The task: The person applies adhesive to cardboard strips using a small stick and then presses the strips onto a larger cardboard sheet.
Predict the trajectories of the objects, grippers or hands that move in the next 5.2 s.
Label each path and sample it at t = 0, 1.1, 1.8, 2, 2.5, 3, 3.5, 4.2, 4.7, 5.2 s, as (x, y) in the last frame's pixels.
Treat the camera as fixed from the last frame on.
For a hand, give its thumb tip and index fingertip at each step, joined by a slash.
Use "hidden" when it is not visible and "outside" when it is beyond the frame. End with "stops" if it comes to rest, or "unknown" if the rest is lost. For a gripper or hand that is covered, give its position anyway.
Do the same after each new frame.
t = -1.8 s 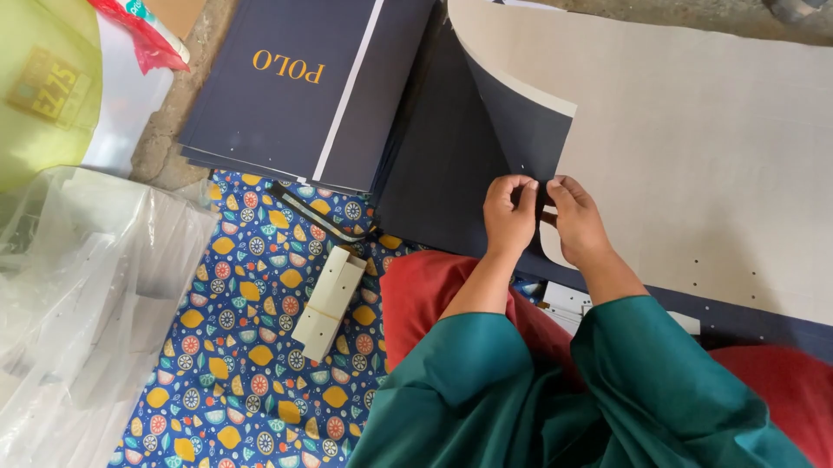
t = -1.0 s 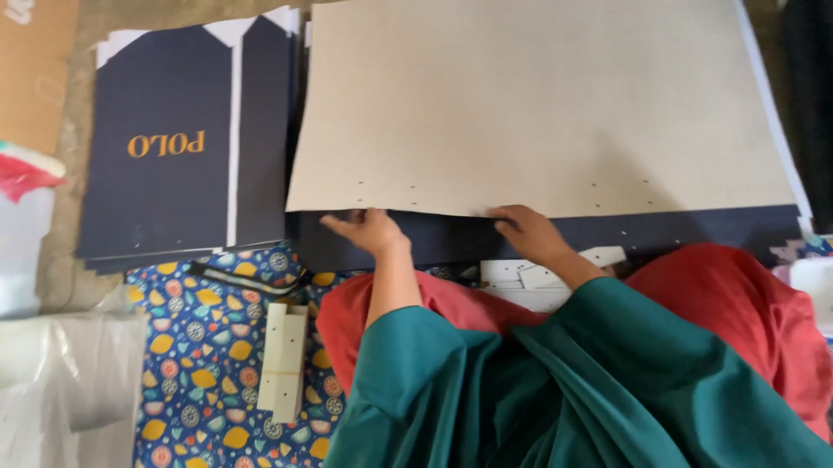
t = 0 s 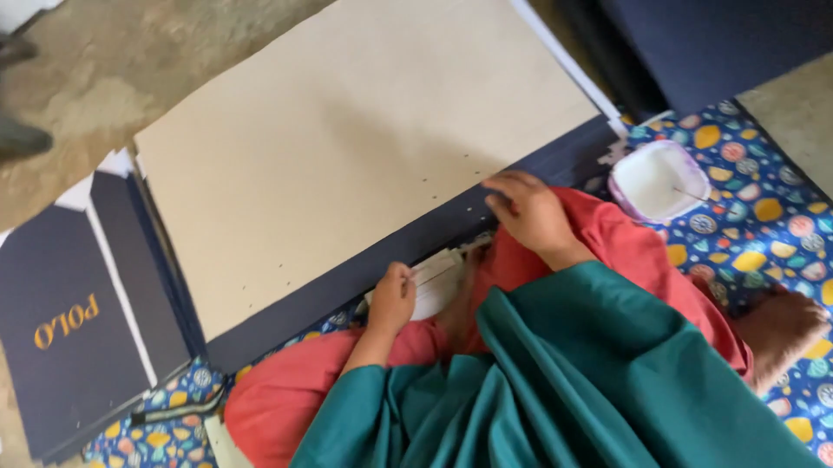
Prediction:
white cardboard strip with two holes: (442, 257) (485, 224) stops
small glue applicator stick: (690, 195) (634, 190) (630, 173) (634, 173) (632, 172) (627, 168) (626, 169) (629, 170) (633, 170) (583, 191)
left hand: (411, 281)/(408, 274) (460, 265)/(458, 251) (457, 267)/(455, 252) (458, 266)/(454, 250) (458, 266)/(455, 250) (458, 265)/(454, 250) (459, 266)/(455, 250) (458, 264)/(455, 250) stops
right hand: (488, 201)/(482, 183) (656, 194)/(648, 199) (653, 170)/(645, 168) (655, 169)/(648, 168) (653, 169)/(646, 167) (648, 168)/(642, 166) (647, 171)/(641, 165) (650, 175)/(646, 169) (658, 169)/(655, 168) (688, 175)/(683, 172)

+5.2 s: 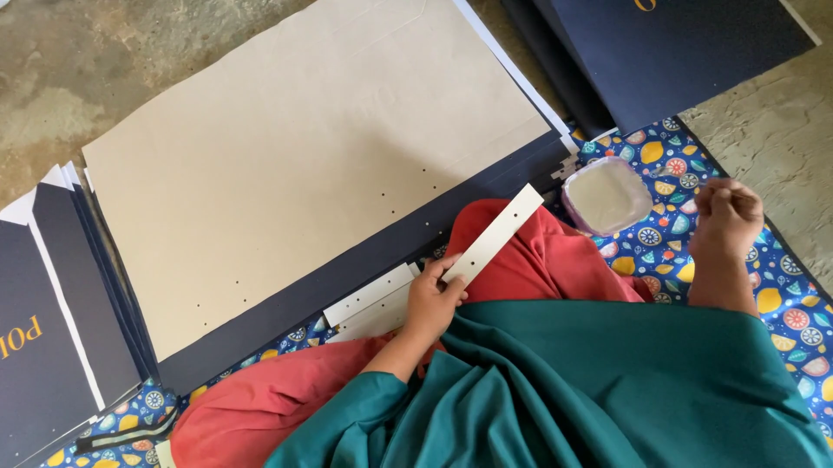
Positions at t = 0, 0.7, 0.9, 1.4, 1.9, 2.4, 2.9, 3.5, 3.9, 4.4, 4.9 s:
white cardboard strip with two holes: (493, 237) (484, 241) (479, 245) (473, 247) (464, 245) (450, 240) (451, 240) (451, 247) (451, 236) (454, 240) (452, 244)
small glue applicator stick: (602, 203) (507, 241) (508, 239) (487, 255) (467, 272) (456, 276) (489, 245) (460, 257) (446, 282) (442, 285) (484, 258)
left hand: (462, 277)/(462, 256) (450, 276)/(449, 250) (442, 279)/(447, 252) (431, 282)/(438, 256) (421, 280)/(429, 255) (410, 283)/(417, 252) (410, 287)/(416, 254) (414, 290)/(420, 257) (405, 286)/(409, 252) (409, 289)/(414, 254) (411, 290)/(417, 257)
right hand: (720, 186)/(714, 183) (544, 236)/(542, 231) (531, 242)/(527, 239) (503, 266)/(497, 267) (483, 280)/(475, 281) (473, 291)/(462, 292) (513, 257)/(502, 265) (483, 265)/(473, 275) (475, 295)/(465, 299) (465, 301)/(455, 305) (513, 270)/(502, 274)

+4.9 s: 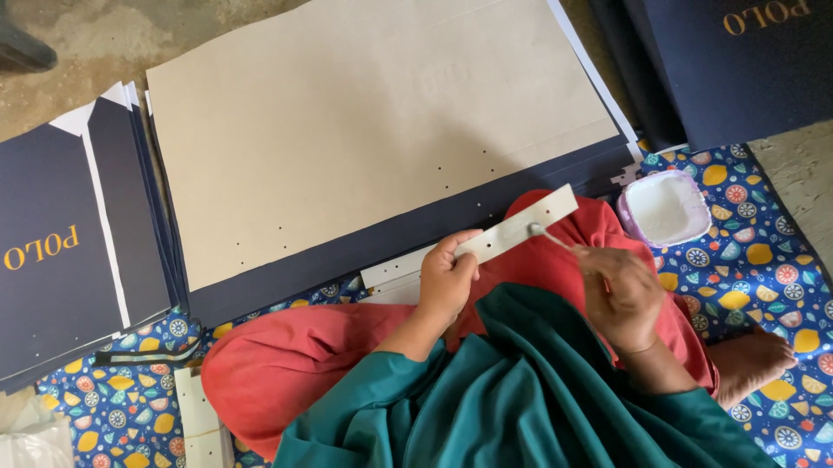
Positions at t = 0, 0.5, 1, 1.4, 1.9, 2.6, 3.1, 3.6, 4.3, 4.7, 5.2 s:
white cardboard strip with two holes: (515, 227) (518, 238) (513, 234) (524, 232) (516, 221) (397, 198) stops
white cardboard strip with two holes: (397, 266) (397, 266) (397, 266) (397, 266) (397, 266) (397, 266) (430, 256) (419, 265) (451, 261) (510, 284) (540, 296)
small glue applicator stick: (558, 242) (535, 259) (555, 247) (539, 250) (591, 225) (681, 221) (685, 213) (692, 219) (693, 208) (540, 262) (571, 279)
left hand: (471, 263)/(482, 233) (475, 269)/(488, 238) (473, 266)/(484, 236) (475, 266)/(487, 236) (468, 257)/(475, 227) (401, 269)/(392, 254) (408, 289)/(402, 262) (408, 286)/(403, 261) (452, 255)/(468, 255) (513, 296)/(512, 261) (519, 307)/(515, 259)
right hand: (585, 259)/(576, 260) (555, 280)/(547, 280) (578, 263)/(569, 265) (558, 273)/(551, 272) (615, 252)/(618, 267) (702, 226)/(695, 219) (713, 219)/(708, 213) (724, 225)/(705, 230) (739, 225)/(728, 220) (577, 274)/(575, 260) (594, 282)/(584, 283)

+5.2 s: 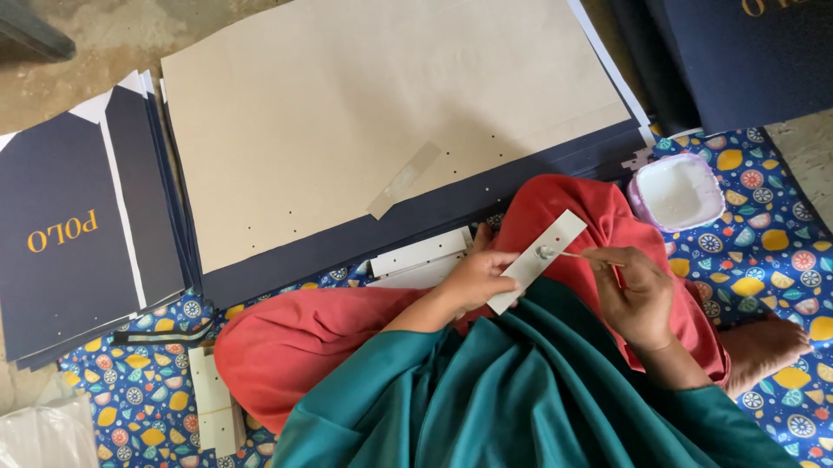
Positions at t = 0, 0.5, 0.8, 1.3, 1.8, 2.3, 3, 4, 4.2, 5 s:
white cardboard strip with two holes: (536, 261) (532, 247) (524, 246) (519, 246) (507, 240) (500, 244) (503, 237) (490, 203) (471, 183) (420, 152)
small glue applicator stick: (573, 255) (539, 266) (560, 246) (558, 241) (525, 266) (559, 247) (533, 265) (704, 191) (691, 198) (678, 210)
left hand: (521, 284)/(517, 239) (501, 274)/(501, 253) (494, 269)/(502, 248) (494, 271)/(499, 252) (485, 268)/(494, 251) (477, 268)/(489, 250) (478, 266)/(489, 247) (461, 249)/(467, 234) (446, 235)/(447, 222) (410, 197)/(410, 196)
right hand: (595, 257)/(585, 258) (556, 277)/(546, 270) (582, 255)/(572, 252) (581, 248)/(573, 247) (550, 269)/(538, 266) (586, 254)/(574, 255) (558, 270)/(546, 274) (714, 194)/(710, 194) (723, 206)/(724, 203) (538, 158)/(528, 152)

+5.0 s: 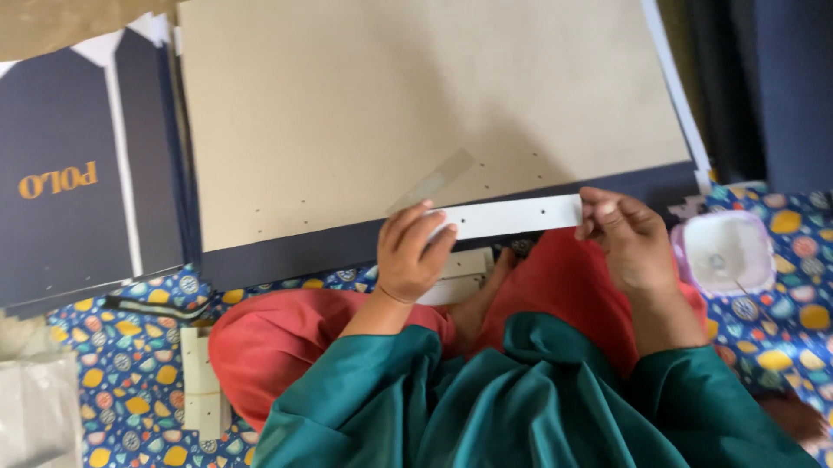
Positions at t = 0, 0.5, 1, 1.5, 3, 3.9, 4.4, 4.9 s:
white cardboard strip with two holes: (502, 217) (552, 156) (523, 175) (516, 182) (513, 184) (479, 125) (521, 172) (519, 181)
left hand: (455, 226)/(457, 228) (461, 217)/(462, 199) (468, 212)/(464, 185) (486, 216)/(474, 190) (487, 217)/(473, 188) (512, 146)/(489, 150) (446, 183)/(446, 192) (478, 196)/(476, 191)
right hand: (600, 202)/(589, 191) (611, 156)/(615, 145) (577, 163)/(581, 151) (571, 170)/(571, 162) (565, 172)/(568, 167) (553, 155)/(566, 129) (579, 152)/(575, 150) (570, 166)/(569, 164)

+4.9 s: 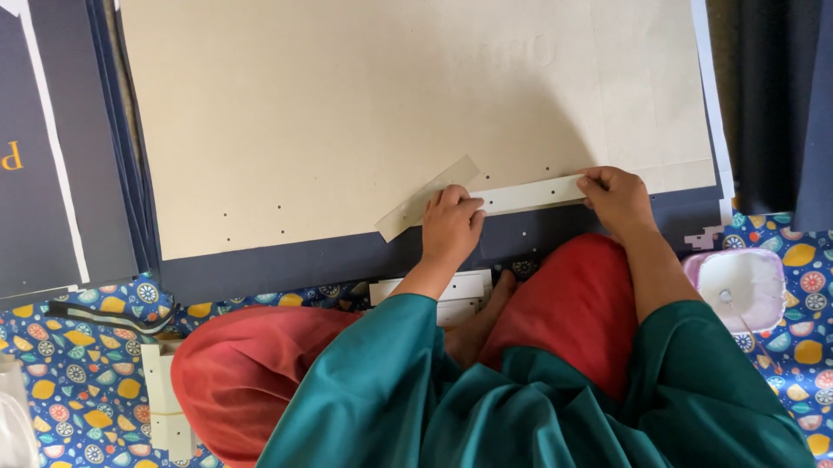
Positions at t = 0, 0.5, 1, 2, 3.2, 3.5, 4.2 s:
left hand: (480, 211)/(478, 204) (483, 213)/(479, 207) (483, 211)/(480, 207) (479, 207)/(479, 210) (494, 236)/(482, 211) stops

